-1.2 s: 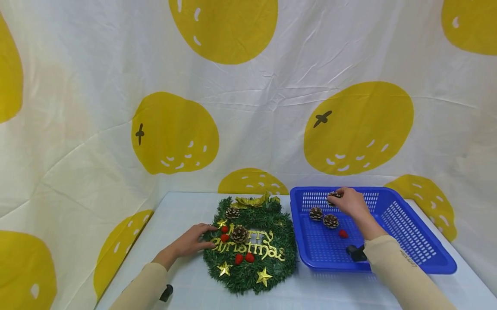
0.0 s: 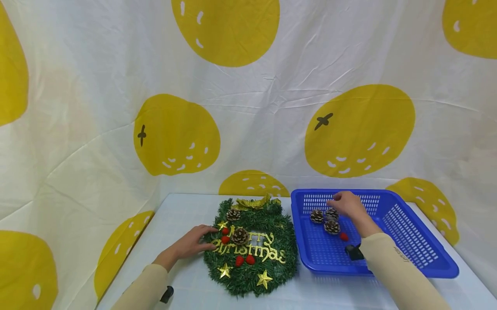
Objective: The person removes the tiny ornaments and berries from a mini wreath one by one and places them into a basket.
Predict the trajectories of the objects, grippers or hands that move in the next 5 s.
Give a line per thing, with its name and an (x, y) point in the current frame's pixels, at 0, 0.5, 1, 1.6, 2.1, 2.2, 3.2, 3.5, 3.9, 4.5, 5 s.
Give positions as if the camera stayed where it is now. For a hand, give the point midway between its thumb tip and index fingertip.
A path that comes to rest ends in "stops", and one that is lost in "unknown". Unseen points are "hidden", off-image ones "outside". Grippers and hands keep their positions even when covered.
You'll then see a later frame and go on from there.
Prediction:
right hand: (333, 202) (320, 197) (305, 200) (285, 208) (265, 216) (259, 219) (245, 229) (243, 233) (237, 236) (236, 238) (240, 228)

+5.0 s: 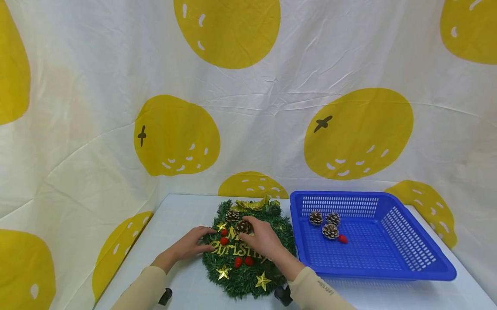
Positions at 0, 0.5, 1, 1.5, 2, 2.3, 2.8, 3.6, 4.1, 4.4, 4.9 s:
pine cone: (243, 227) (251, 214) (264, 202) (287, 193) (310, 190) (322, 194) (330, 204) (327, 211) stops
right hand: (239, 229) (247, 215) (261, 202) (283, 190) (306, 189) (319, 194) (329, 204) (328, 202) (313, 200) (305, 205) (291, 220)

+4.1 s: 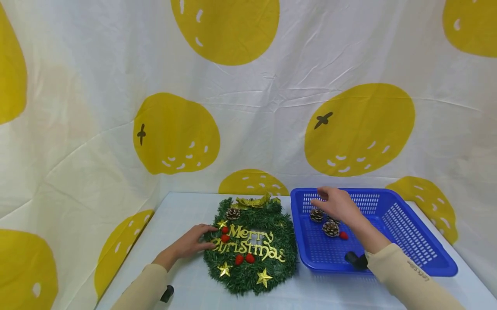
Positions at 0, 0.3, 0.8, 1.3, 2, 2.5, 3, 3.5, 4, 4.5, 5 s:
red berry: (250, 257) (250, 257) (250, 257) (250, 257) (250, 257) (250, 257) (250, 257) (250, 257) (249, 258) (249, 256) (252, 242)
right hand: (314, 197) (305, 203) (291, 218) (274, 235) (259, 254) (252, 257) (249, 259) (247, 261) (246, 265) (245, 261) (248, 244)

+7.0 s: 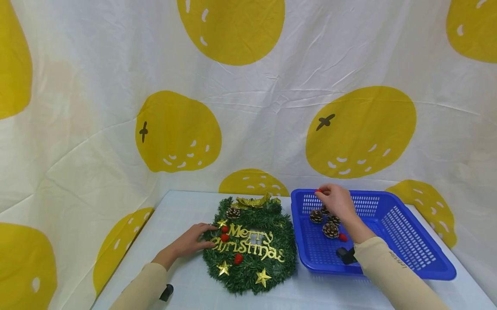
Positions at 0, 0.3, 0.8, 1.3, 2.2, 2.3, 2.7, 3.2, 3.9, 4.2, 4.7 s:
red berry: (318, 191) (329, 195) (330, 200) stops
right hand: (318, 193) (329, 200) (333, 201) (328, 192) (289, 203) (285, 207) (272, 219) (258, 233) (244, 250) (239, 256) (234, 259)

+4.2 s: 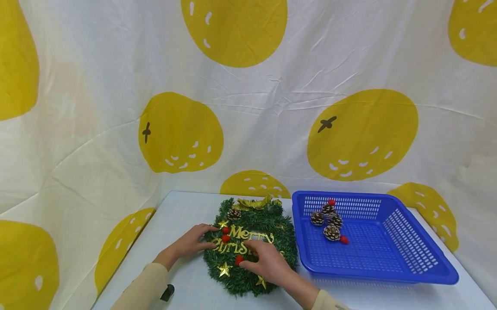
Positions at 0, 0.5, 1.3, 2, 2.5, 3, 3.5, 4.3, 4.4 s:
red berry: (239, 259) (239, 259) (239, 259) (243, 250) (251, 225) (271, 201) (298, 191) (323, 194) (327, 194)
right hand: (240, 257) (235, 259) (234, 265) (237, 256) (247, 228) (267, 203) (295, 193) (322, 194) (323, 197)

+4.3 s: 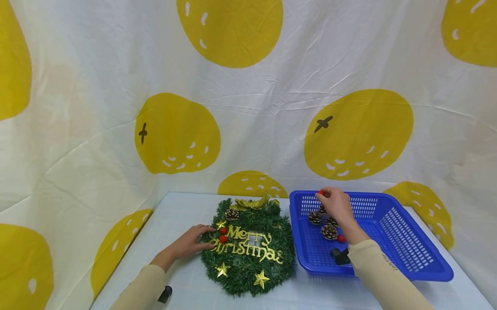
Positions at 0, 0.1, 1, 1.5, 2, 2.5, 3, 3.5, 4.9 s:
red berry: (320, 193) (324, 194) (301, 218) stops
right hand: (319, 194) (321, 196) (324, 198) (318, 194) (306, 191) (286, 196) (261, 211) (244, 224) (222, 239)

